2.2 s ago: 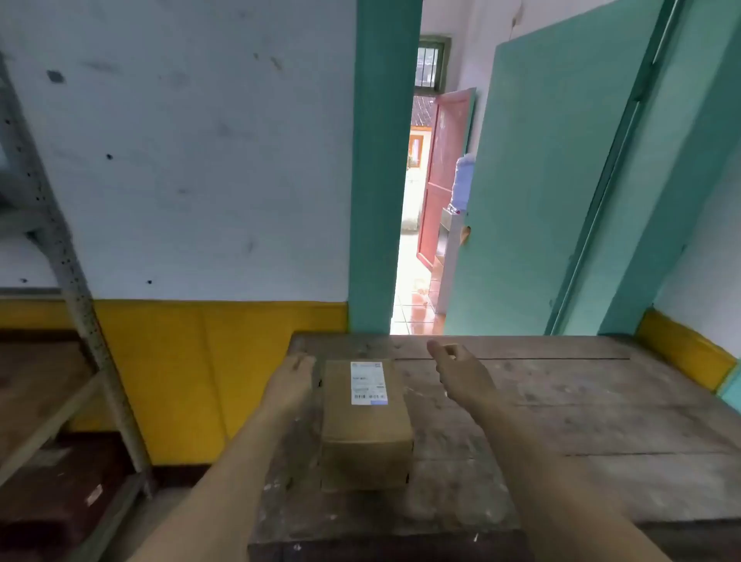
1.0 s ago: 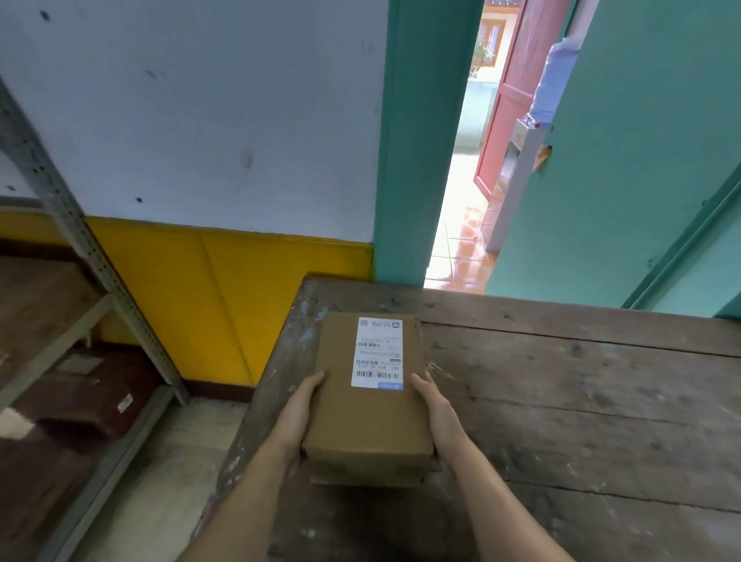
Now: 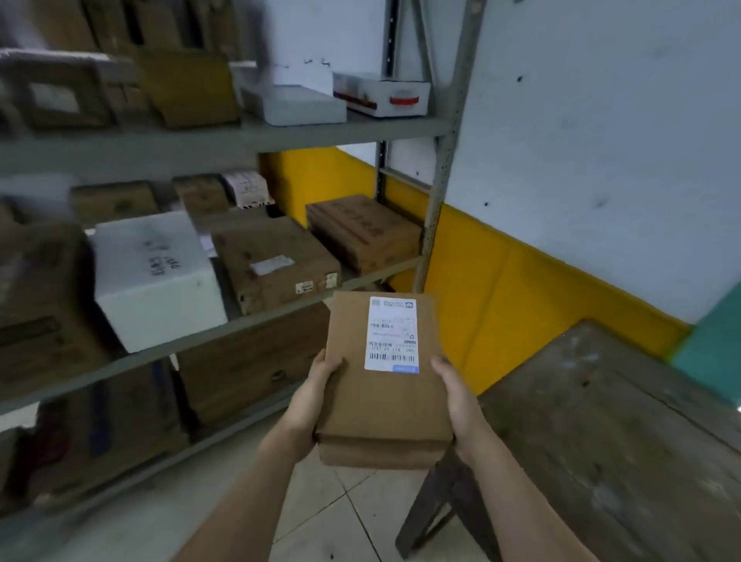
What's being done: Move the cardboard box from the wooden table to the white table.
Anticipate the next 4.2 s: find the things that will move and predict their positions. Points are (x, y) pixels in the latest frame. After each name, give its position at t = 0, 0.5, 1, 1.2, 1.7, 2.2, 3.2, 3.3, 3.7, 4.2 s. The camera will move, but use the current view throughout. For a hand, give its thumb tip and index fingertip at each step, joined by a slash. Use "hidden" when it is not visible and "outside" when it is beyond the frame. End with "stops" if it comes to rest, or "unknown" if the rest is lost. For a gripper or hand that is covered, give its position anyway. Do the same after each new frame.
brown cardboard box with white shipping label: (384, 379) (51, 517) outside outside outside outside outside outside outside outside
left hand: (341, 351)/(343, 355) outside outside unknown
right hand: (430, 354)/(414, 352) (76, 469)/(58, 477) outside outside outside outside outside outside outside outside

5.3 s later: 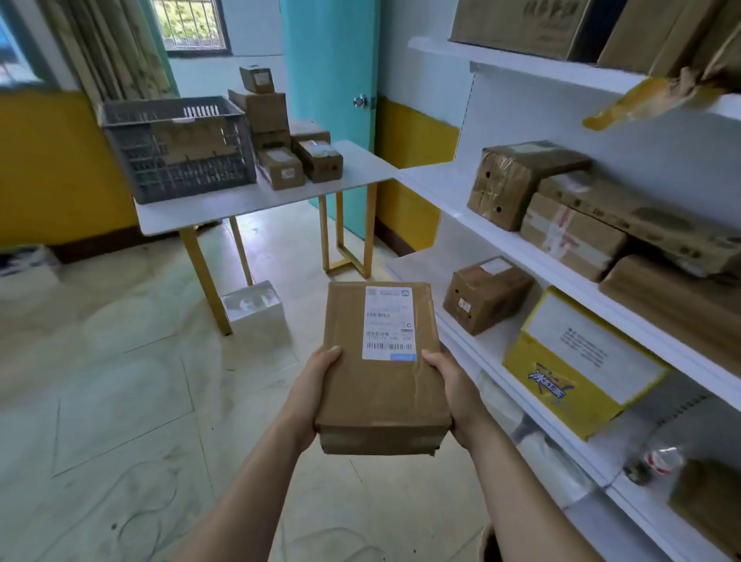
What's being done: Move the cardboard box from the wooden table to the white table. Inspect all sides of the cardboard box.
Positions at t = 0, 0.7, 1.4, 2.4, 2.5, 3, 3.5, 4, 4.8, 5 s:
brown cardboard box with white shipping label: (382, 367) (361, 220) (306, 158) (298, 120) (295, 120) (284, 117) (284, 124) (288, 118) (288, 105) (287, 102)
left hand: (339, 346)/(350, 351) (334, 208)/(338, 214) (284, 144)/(283, 158) (281, 109)/(281, 117) (276, 109)/(276, 117) (262, 94)/(264, 118) (260, 94)/(265, 110) (271, 101)/(266, 107) (278, 101)/(267, 100) (274, 105)/(268, 101)
right hand: (421, 345)/(406, 339) (384, 201)/(373, 207) (323, 142)/(317, 149) (311, 110)/(309, 118) (308, 110)/(304, 118) (294, 96)/(297, 110) (292, 97)/(295, 116) (296, 100)/(296, 110) (298, 99)/(298, 97) (298, 101)/(293, 86)

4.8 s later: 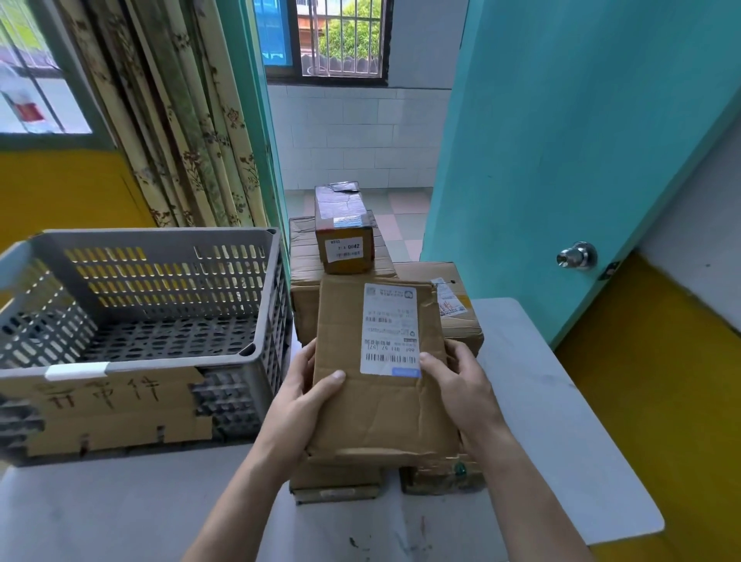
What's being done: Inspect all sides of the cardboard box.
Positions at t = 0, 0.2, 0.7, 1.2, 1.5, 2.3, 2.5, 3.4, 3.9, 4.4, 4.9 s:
brown cardboard box with white shipping label: (382, 373) (378, 377) (379, 393) (402, 404) (428, 420) (381, 435) (374, 429) (378, 390) (396, 402) (391, 406) (388, 386)
left hand: (348, 371)/(329, 337) (336, 376)/(329, 344) (343, 408)/(318, 364) (363, 438)/(326, 355) (400, 470)/(346, 373) (345, 437)/(318, 395) (335, 459)/(308, 388) (326, 435)/(300, 357) (349, 418)/(329, 358) (348, 400)/(313, 351) (348, 392)/(308, 330)
right hand: (422, 350)/(424, 343) (417, 371)/(413, 341) (425, 384)/(429, 357) (453, 405)/(461, 373) (494, 423)/(482, 372) (430, 444)/(444, 395) (431, 439)/(448, 396) (422, 434)/(445, 376) (443, 388)/(454, 375) (434, 400)/(458, 355) (433, 400)/(458, 354)

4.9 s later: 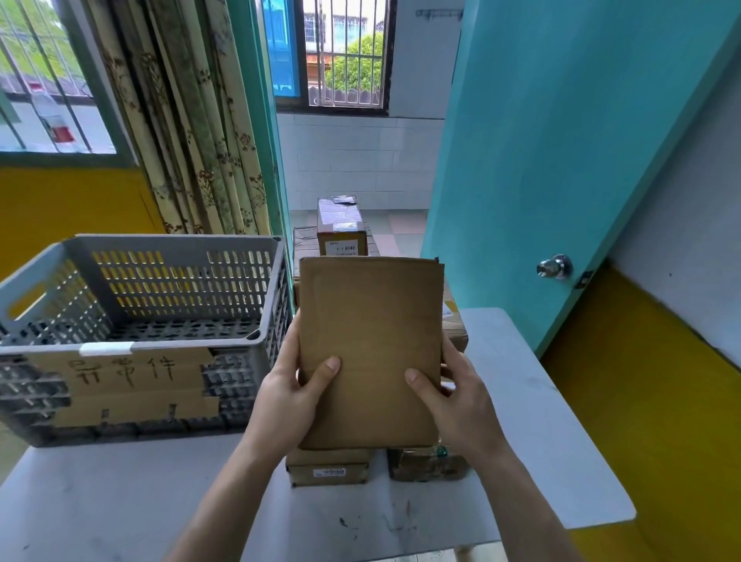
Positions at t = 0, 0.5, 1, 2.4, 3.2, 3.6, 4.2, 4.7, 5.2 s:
brown cardboard box with white shipping label: (370, 352) (373, 324) (373, 312) (380, 333) (378, 333) (386, 323) (384, 333) (380, 356) (383, 347)
left hand: (337, 356)/(306, 306) (334, 368)/(310, 315) (337, 368)/(320, 321) (343, 378)/(317, 322) (337, 375)/(318, 322) (347, 385)/(318, 309) (332, 350)/(323, 307) (333, 352)/(317, 303) (343, 354)/(325, 312)
right hand: (408, 366)/(428, 325) (415, 360)/(429, 320) (421, 357)/(434, 322) (419, 381)/(436, 339) (422, 374)/(447, 323) (432, 362)/(451, 316) (429, 359)/(440, 330) (430, 346)/(438, 321) (421, 341)/(439, 307)

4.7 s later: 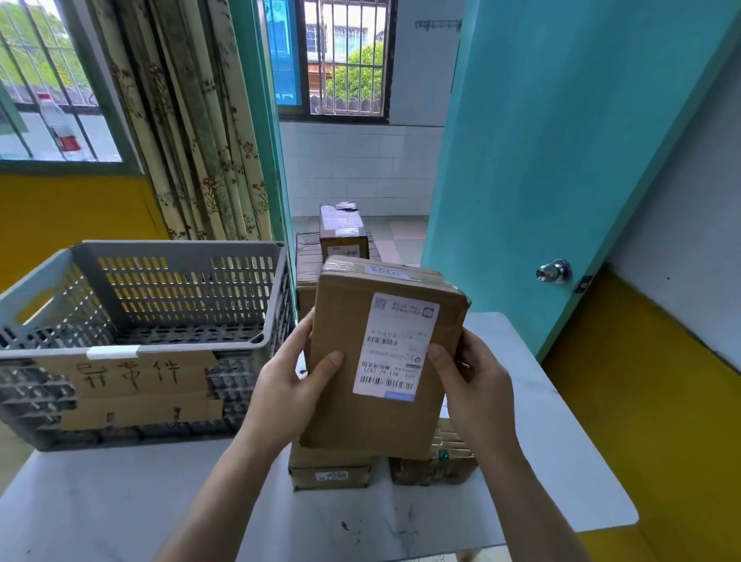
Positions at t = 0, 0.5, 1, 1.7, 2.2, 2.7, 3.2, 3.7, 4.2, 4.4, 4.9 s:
brown cardboard box with white shipping label: (382, 358) (384, 349) (371, 344) (391, 358) (375, 393) (380, 387) (383, 361) (390, 338) (384, 322) stops
left hand: (336, 354)/(320, 306) (346, 356)/(328, 315) (326, 347)/(319, 316) (341, 358)/(339, 327) (355, 319)/(335, 328) (366, 335)/(359, 326) (359, 351)/(354, 322) (365, 349)/(349, 314) (361, 347)/(344, 305) (363, 363)/(346, 308) (373, 366)/(345, 298)
right hand: (430, 347)/(438, 323) (422, 343)/(439, 310) (441, 335)/(432, 317) (435, 335)/(435, 336) (412, 327)/(405, 343) (414, 320)/(415, 354) (411, 317)/(407, 306) (410, 328)/(430, 302) (404, 338)/(418, 296) (409, 333)/(425, 312) (416, 345)/(410, 313)

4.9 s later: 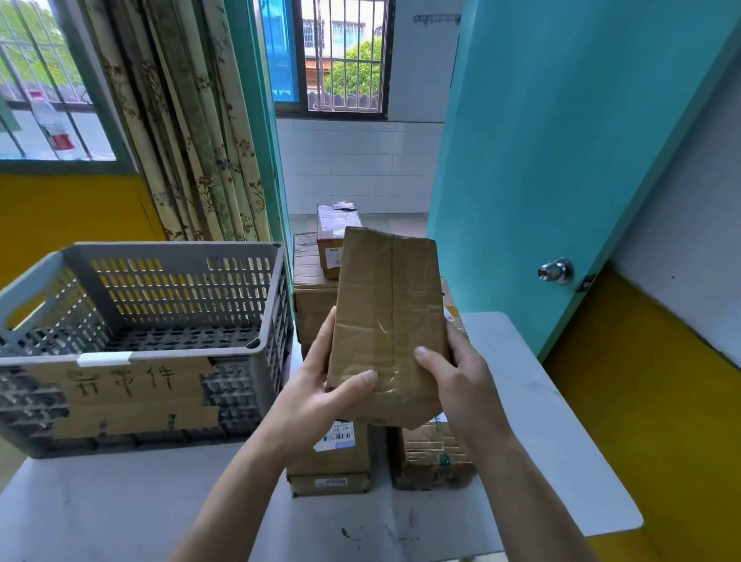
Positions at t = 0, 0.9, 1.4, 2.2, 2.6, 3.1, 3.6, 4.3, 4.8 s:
brown cardboard box with white shipping label: (389, 328) (380, 344) (382, 365) (385, 335) (375, 358) (371, 368) (402, 353) (391, 345) (388, 347)
left hand: (372, 375)/(343, 304) (365, 367)/(343, 311) (341, 342)/(330, 346) (351, 346)/(339, 315) (348, 349)/(339, 314) (341, 337)/(330, 313) (373, 379)/(349, 309) (368, 370)/(344, 323) (363, 379)/(335, 311)
right hand: (416, 352)/(410, 318) (405, 363)/(427, 309) (412, 371)/(432, 318) (405, 370)/(427, 313) (409, 359)/(419, 321) (399, 368)/(421, 311) (436, 345)/(457, 307) (410, 369)/(433, 319) (423, 385)/(424, 324)

